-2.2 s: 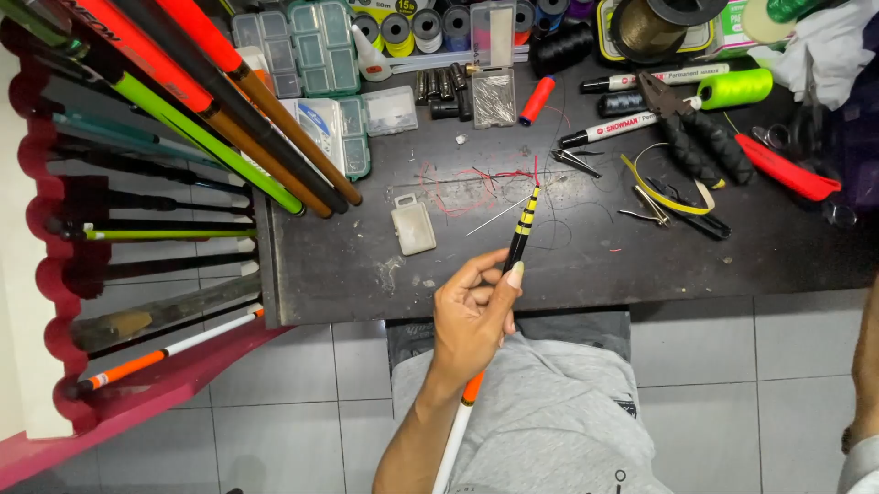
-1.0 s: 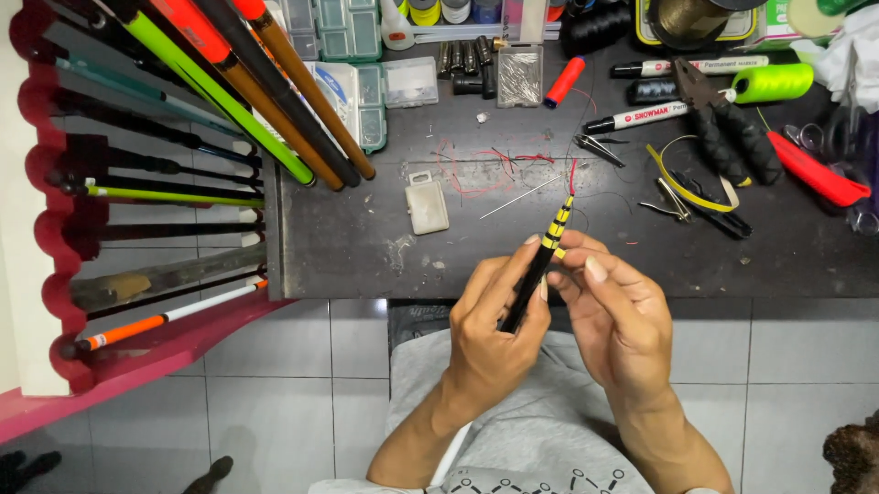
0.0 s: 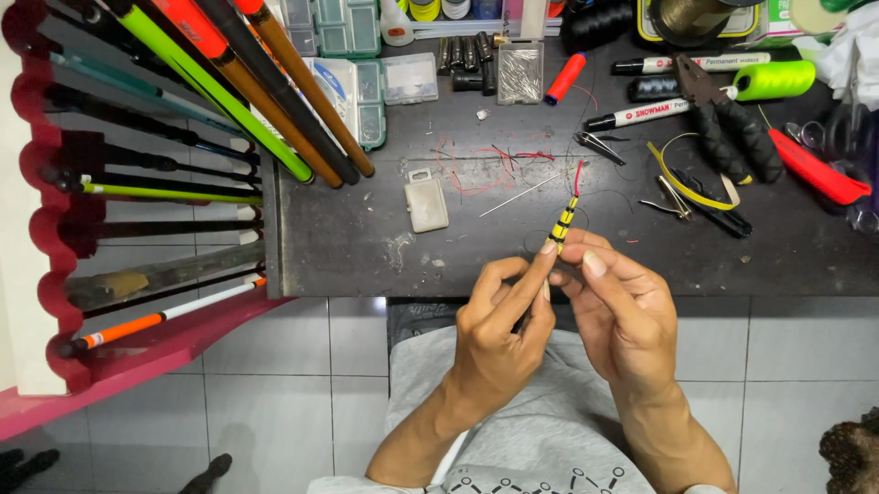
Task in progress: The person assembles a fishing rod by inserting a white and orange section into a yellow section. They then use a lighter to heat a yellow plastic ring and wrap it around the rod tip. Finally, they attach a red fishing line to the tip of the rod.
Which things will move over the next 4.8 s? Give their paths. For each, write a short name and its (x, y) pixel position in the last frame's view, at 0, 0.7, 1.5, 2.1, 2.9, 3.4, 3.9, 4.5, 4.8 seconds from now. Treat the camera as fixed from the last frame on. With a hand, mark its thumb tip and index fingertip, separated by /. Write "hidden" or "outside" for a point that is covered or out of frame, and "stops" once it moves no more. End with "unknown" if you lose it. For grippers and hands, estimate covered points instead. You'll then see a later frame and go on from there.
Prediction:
orange, white and yellow telescopic fishing rod: (529, 310) (538, 306) (543, 308) (473, 426) (466, 418) (466, 440) (463, 450) (464, 452) (456, 453)
left hand: (538, 285)/(550, 248) (553, 293)/(536, 240) (559, 300)/(546, 248) (570, 313)/(558, 277) (549, 274)/(557, 266) (583, 270)/(576, 279) (618, 282)/(601, 282) (600, 264)/(592, 281) (539, 287)/(551, 272)
right hand: (590, 264)/(565, 255) (562, 262)/(562, 253) (585, 266)/(568, 253) (605, 226)/(582, 224) (580, 278)/(561, 280) (488, 386)/(482, 403) (510, 374)/(496, 388) (495, 379)/(488, 395) (525, 363)/(511, 379)

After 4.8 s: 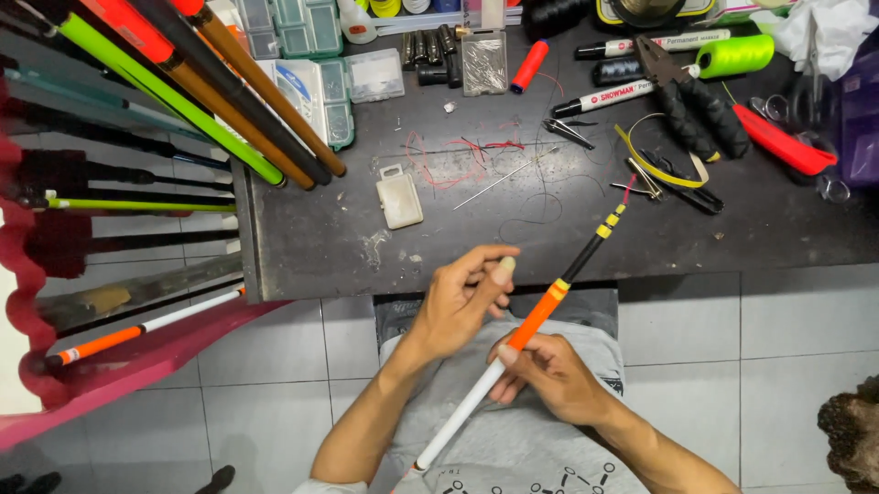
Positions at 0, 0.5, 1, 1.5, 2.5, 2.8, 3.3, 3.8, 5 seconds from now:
orange, white and yellow telescopic fishing rod: (437, 445) (475, 404) (555, 305) (569, 254) (573, 237) (572, 231) stops
thin yellow tape strip: (661, 176) (661, 176) (661, 176) (661, 176) (661, 176) (661, 176) (659, 173) (685, 114) (509, 164)
black thread snips: (688, 188) (688, 188) (688, 188) (688, 188) (688, 188) (688, 188) (688, 188) (688, 188) (678, 172)
left hand: (507, 274)/(521, 258) (480, 416)/(473, 382) (453, 327)/(456, 309) (469, 264)/(475, 248) (480, 244)/(488, 225) (483, 239)/(485, 218) (490, 242)/(488, 220) (507, 233)/(497, 209) (551, 155)/(540, 104)
right hand: (502, 351)/(490, 369) (621, 306)/(590, 319) (782, 265)/(743, 268) (769, 217)/(752, 247) (774, 200)/(758, 232) (777, 200)/(756, 231) (702, 187)/(709, 175) (705, 127)/(707, 131) (686, 185)/(688, 165)

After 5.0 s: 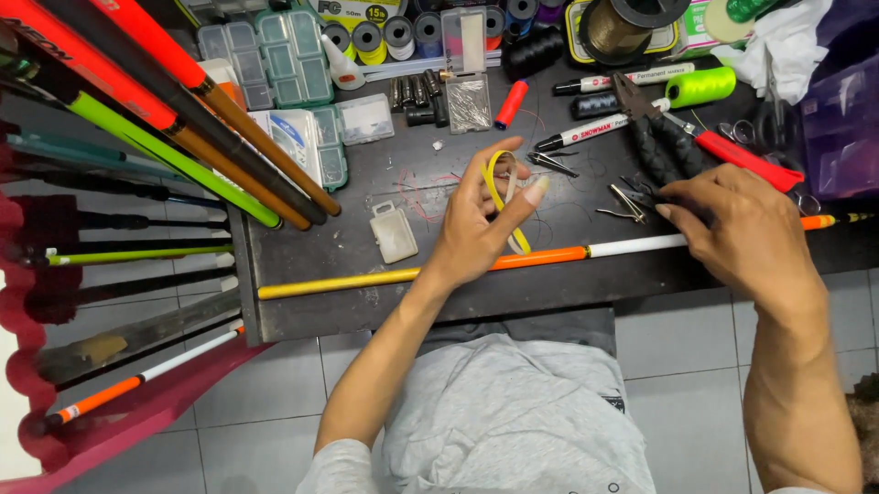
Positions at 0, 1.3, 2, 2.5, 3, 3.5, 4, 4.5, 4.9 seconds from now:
thin yellow tape strip: (497, 200) (502, 163) (512, 135) (537, 156) (536, 154) (547, 149) (541, 162) (498, 198) (488, 192)
black thread snips: (657, 199) (651, 136) (568, 71) (570, 89) (597, 90) (676, 62) (637, 65) (610, 72) (605, 73)
left hand: (536, 194)/(522, 145) (537, 174)/(518, 115) (530, 129)/(505, 69) (545, 176)/(529, 94) (551, 184)/(518, 71) (548, 158)/(513, 125) (548, 164)/(558, 154) (528, 146)/(541, 108) (520, 144)/(540, 98)
right hand: (665, 211)/(665, 192) (658, 168)/(678, 149) (514, 92)/(516, 65) (529, 106)/(528, 85) (554, 111)/(560, 99) (619, 89)/(632, 70) (577, 107)/(595, 59) (539, 105)/(570, 61) (531, 98)/(569, 60)

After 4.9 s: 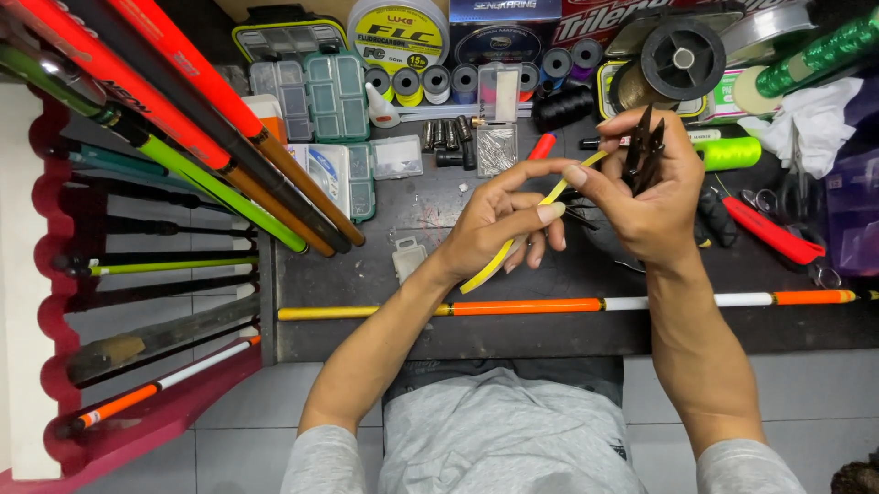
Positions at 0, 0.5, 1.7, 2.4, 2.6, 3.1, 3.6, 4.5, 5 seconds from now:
thin yellow tape strip: (514, 240) (484, 226) (472, 233) (462, 236) stops
black thread snips: (641, 152) (607, 150) (581, 179) (579, 184) (577, 184) (578, 185) (580, 185) (586, 189) (577, 173)
left hand: (554, 211)/(576, 167) (523, 193)/(543, 145) (513, 203)/(547, 162) (508, 206)/(545, 166) (507, 206)/(546, 167) (507, 206)/(546, 166) (505, 205)/(542, 165) (503, 204)/(538, 159) (501, 204)/(534, 157)
right hand: (567, 166)/(607, 136) (625, 140)/(588, 130) (583, 160)/(556, 174) (580, 165)/(552, 181) (581, 167)/(553, 183) (581, 164)/(554, 185) (588, 158)/(553, 179) (599, 147)/(560, 199) (602, 151)/(574, 140)

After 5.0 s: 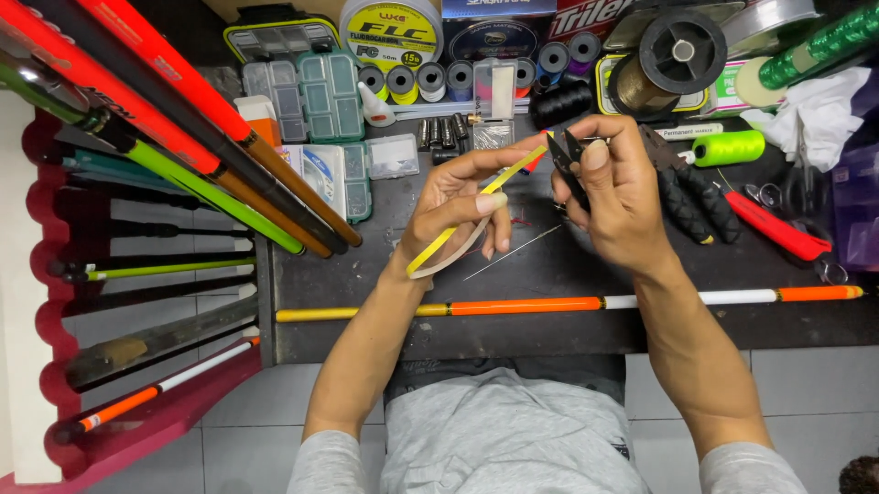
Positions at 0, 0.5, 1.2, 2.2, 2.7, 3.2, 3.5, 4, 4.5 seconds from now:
thin yellow tape strip: (452, 232) (453, 231) (454, 230) (488, 242) (484, 240) (469, 239) stops
black thread snips: (571, 170) (568, 166) (570, 167) (614, 162) (625, 159) (578, 163) (573, 166) stops
left hand: (493, 204)/(527, 155) (494, 203)/(529, 152) (494, 203)/(526, 146) (529, 209)/(547, 143) (526, 210)/(550, 154) (510, 209)/(544, 155) (515, 213)/(549, 160) stops
right hand: (596, 148)/(568, 137) (583, 148)/(558, 129) (589, 150)/(552, 126) (556, 151)/(564, 146) (554, 151)/(578, 136) (589, 153)/(558, 185) (577, 151)/(561, 198) (576, 153)/(565, 203) (575, 150)/(575, 210)

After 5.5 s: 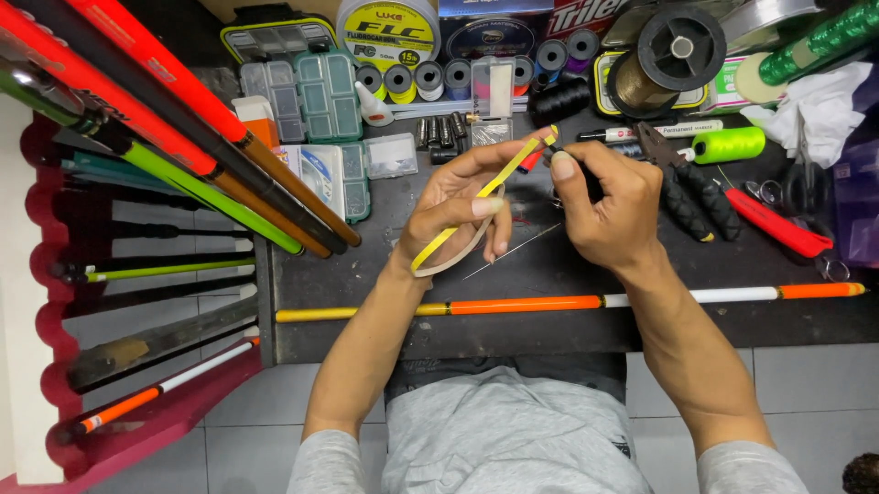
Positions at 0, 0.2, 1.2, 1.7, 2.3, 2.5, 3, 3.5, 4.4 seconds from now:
thin yellow tape strip: (450, 232) (449, 230) (453, 226) (484, 234) (487, 235) (459, 236) stops
black thread snips: (554, 159) (558, 157) (587, 159) (629, 169) (623, 160) (592, 149) (570, 154) (565, 154) (558, 162)
left hand: (492, 207)/(530, 141) (492, 206)/(527, 139) (492, 201)/(528, 135) (525, 212)/(558, 148) (513, 219)/(546, 157) (495, 215)/(534, 148) (489, 219)/(528, 152) (489, 217)/(523, 151) (493, 222)/(532, 160)
right hand: (562, 151)/(553, 161) (576, 154)/(572, 138) (611, 149)/(567, 144) (564, 151)/(571, 140) (555, 153)/(572, 134) (604, 144)/(563, 150) (576, 150)/(561, 185) (573, 153)/(558, 190) (562, 154)/(558, 202)

